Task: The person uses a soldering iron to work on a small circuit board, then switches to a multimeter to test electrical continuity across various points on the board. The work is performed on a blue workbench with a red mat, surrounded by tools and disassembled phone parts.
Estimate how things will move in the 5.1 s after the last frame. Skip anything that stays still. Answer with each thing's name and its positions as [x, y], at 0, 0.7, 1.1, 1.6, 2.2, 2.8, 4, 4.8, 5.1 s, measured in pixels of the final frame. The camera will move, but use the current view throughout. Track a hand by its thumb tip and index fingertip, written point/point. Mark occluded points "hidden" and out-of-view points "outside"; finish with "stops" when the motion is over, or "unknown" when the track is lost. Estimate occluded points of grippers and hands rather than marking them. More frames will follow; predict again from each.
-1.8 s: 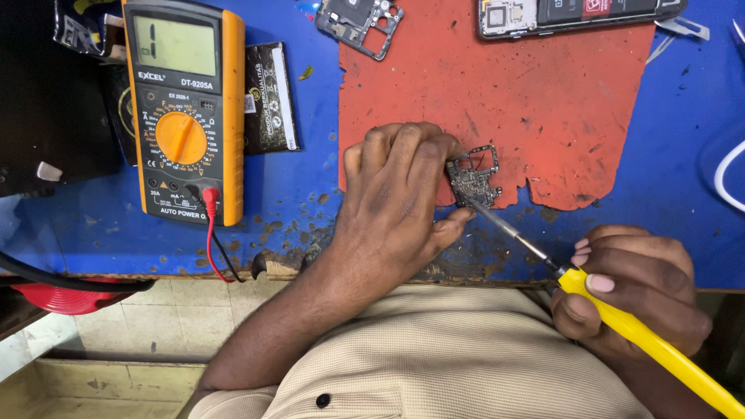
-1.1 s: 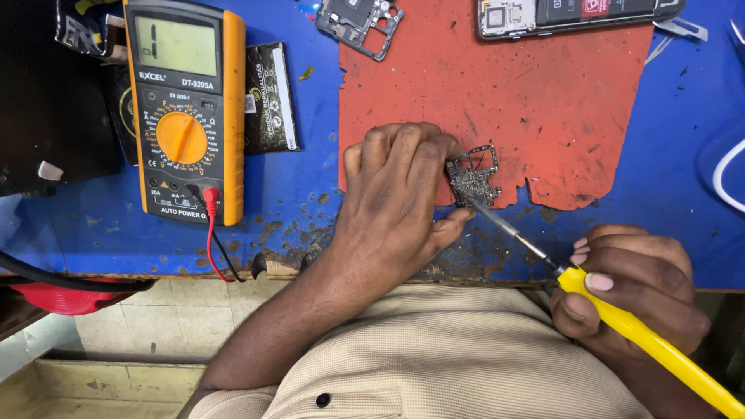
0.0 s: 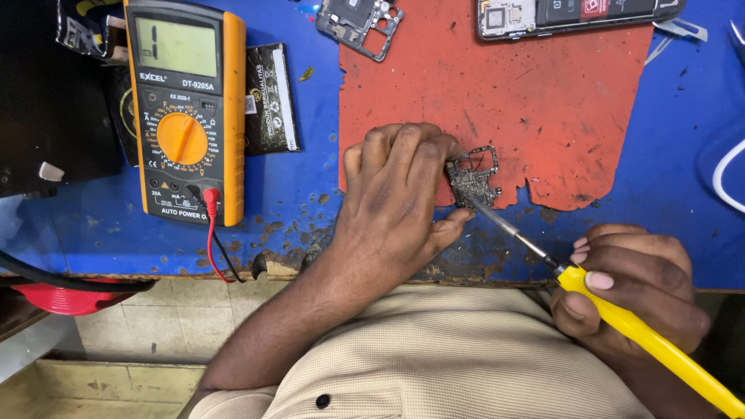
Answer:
yellow soldering iron: [615, 317] [614, 316] [614, 317] [614, 314] [615, 311] [610, 311] [600, 311] [599, 309] [605, 312]
right hand: [564, 288]/[598, 274] [561, 289]/[598, 275] [562, 290]/[594, 273] [561, 283]/[592, 272] [562, 286]/[600, 269] [556, 290]/[591, 267] [544, 297]/[582, 271] [547, 301]/[587, 270] [551, 301]/[594, 272]

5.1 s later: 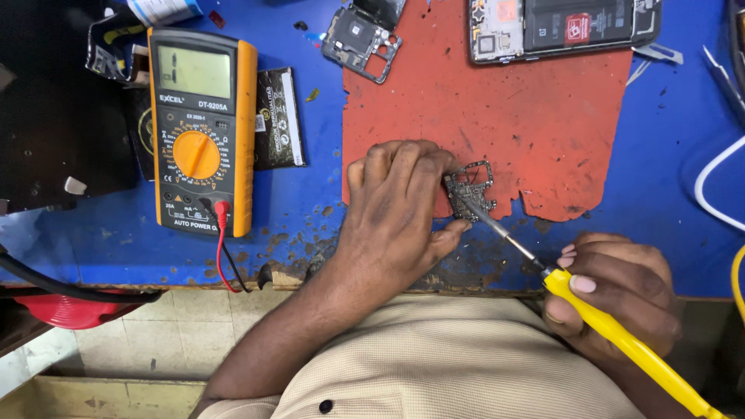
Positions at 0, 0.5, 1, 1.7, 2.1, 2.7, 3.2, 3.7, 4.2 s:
yellow soldering iron: [594, 317] [589, 314] [589, 313] [604, 313] [677, 282] [687, 272] [673, 275] [629, 296] [616, 299]
small phone circuit board: [468, 192] [467, 191] [467, 190] [467, 192] [465, 189] [480, 186] [477, 179] stops
left hand: [461, 232]/[452, 162] [463, 233]/[451, 160] [464, 231]/[452, 163] [462, 232]/[453, 161] [478, 229]/[439, 159] [441, 212]/[443, 167] [442, 209]/[441, 165] [440, 207]/[438, 165] [440, 205]/[434, 162]
right hand: [543, 307]/[583, 278] [540, 306]/[578, 274] [538, 304]/[585, 276] [559, 302]/[605, 275] [663, 295]/[686, 261] [676, 281]/[685, 250] [671, 283]/[676, 250] [599, 277]/[625, 260] [571, 281]/[602, 264]

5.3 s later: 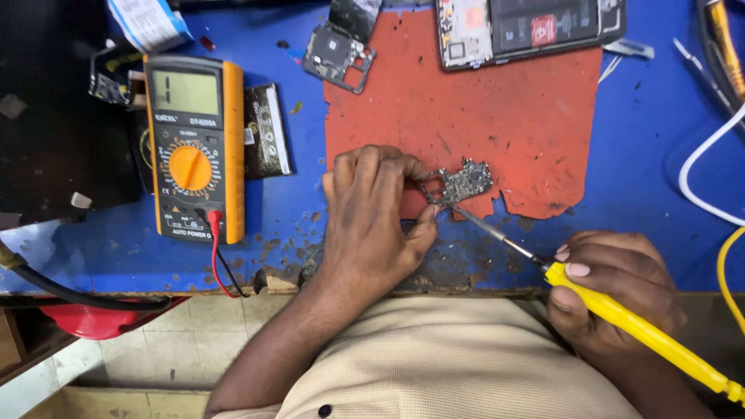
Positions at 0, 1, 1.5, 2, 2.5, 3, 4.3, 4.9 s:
yellow soldering iron: [601, 305] [600, 301] [599, 301] [600, 300] [605, 302] [646, 273] [617, 294] [612, 293]
small phone circuit board: [461, 184] [460, 182] [460, 182] [461, 181] [460, 182] [449, 179] [432, 186] [432, 187]
left hand: [429, 213]/[421, 174] [429, 211]/[424, 174] [430, 211]/[422, 172] [428, 211]/[420, 171] [429, 213]/[421, 175] [417, 195]/[418, 169] [443, 226]/[415, 162] [443, 227]/[414, 164]
right hand: [546, 285]/[581, 264] [547, 283]/[585, 259] [548, 284]/[585, 260] [546, 282]/[583, 259] [559, 284]/[592, 261] [634, 291]/[649, 250] [588, 285]/[607, 260] [576, 273]/[610, 258]

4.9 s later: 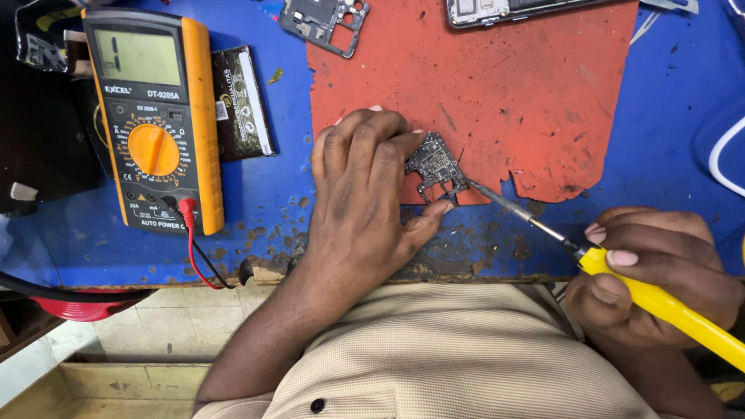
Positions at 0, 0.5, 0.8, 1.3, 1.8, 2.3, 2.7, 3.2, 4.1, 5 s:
yellow soldering iron: [638, 290] [636, 290] [634, 291] [632, 292] [634, 293] [634, 294] [672, 289] [686, 278] [650, 278] [649, 277]
small phone circuit board: [435, 165] [434, 165] [434, 165] [433, 165] [435, 165] [435, 168] [436, 161] [434, 170] [428, 179] [427, 178]
left hand: [447, 210]/[415, 139] [448, 212]/[416, 139] [448, 213]/[413, 140] [446, 214]/[413, 140] [447, 213]/[416, 137] [443, 213]/[417, 137] [457, 208]/[409, 132] [424, 194]/[427, 139] [436, 201]/[417, 161] [436, 200]/[417, 159]
right hand: [598, 267]/[637, 249] [597, 261]/[628, 248] [592, 254]/[618, 250] [589, 258]/[612, 250] [588, 265]/[614, 254] [591, 264]/[617, 253] [632, 279]/[664, 246] [661, 271]/[693, 242] [613, 257]/[645, 239] [619, 261]/[647, 237]

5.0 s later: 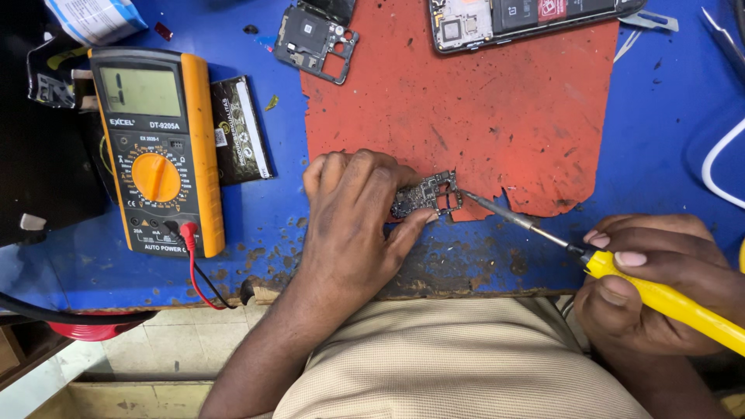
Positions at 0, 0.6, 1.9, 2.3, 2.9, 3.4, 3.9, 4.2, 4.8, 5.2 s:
yellow soldering iron: [643, 291] [642, 290] [667, 247] [639, 303] [632, 308] [622, 308] stops
small phone circuit board: [424, 197] [425, 196] [446, 199] [448, 192] [450, 186] stops
left hand: [433, 217]/[413, 179] [431, 217]/[413, 178] [439, 233]/[425, 184] [438, 222]/[426, 177] [441, 219]/[430, 171] stops
right hand: [611, 276]/[639, 251] [605, 274]/[640, 251] [629, 251]/[669, 226] [589, 281]/[617, 263] [590, 284]/[625, 265] [574, 282]/[612, 267] [569, 283]/[611, 268] [570, 282]/[610, 265] stops

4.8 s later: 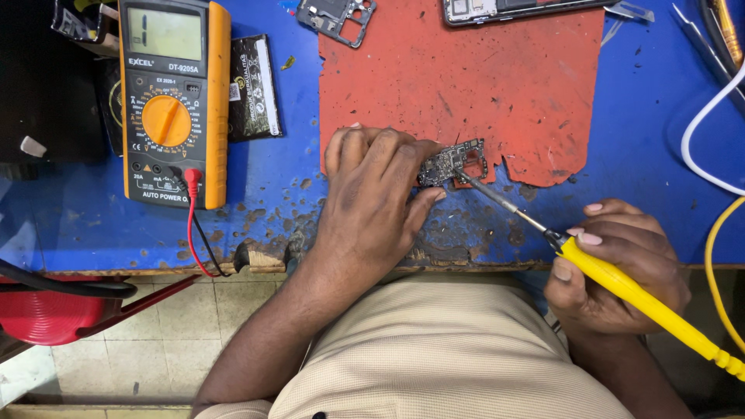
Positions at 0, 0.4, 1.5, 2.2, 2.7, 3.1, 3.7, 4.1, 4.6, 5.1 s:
left hand: [441, 197]/[436, 144] [440, 199]/[436, 146] [441, 195]/[436, 144] [442, 194]/[438, 143] [442, 196]/[438, 144] [441, 197]/[437, 145] [442, 197]/[438, 145] [443, 198]/[437, 144] [440, 188]/[433, 135] [339, 229]/[352, 209]
right hand: [560, 256]/[592, 239] [562, 257]/[596, 238] [554, 254]/[590, 240] [555, 254]/[593, 235] [553, 255]/[589, 237] [553, 252]/[588, 236] [554, 254]/[589, 238] outside outside outside

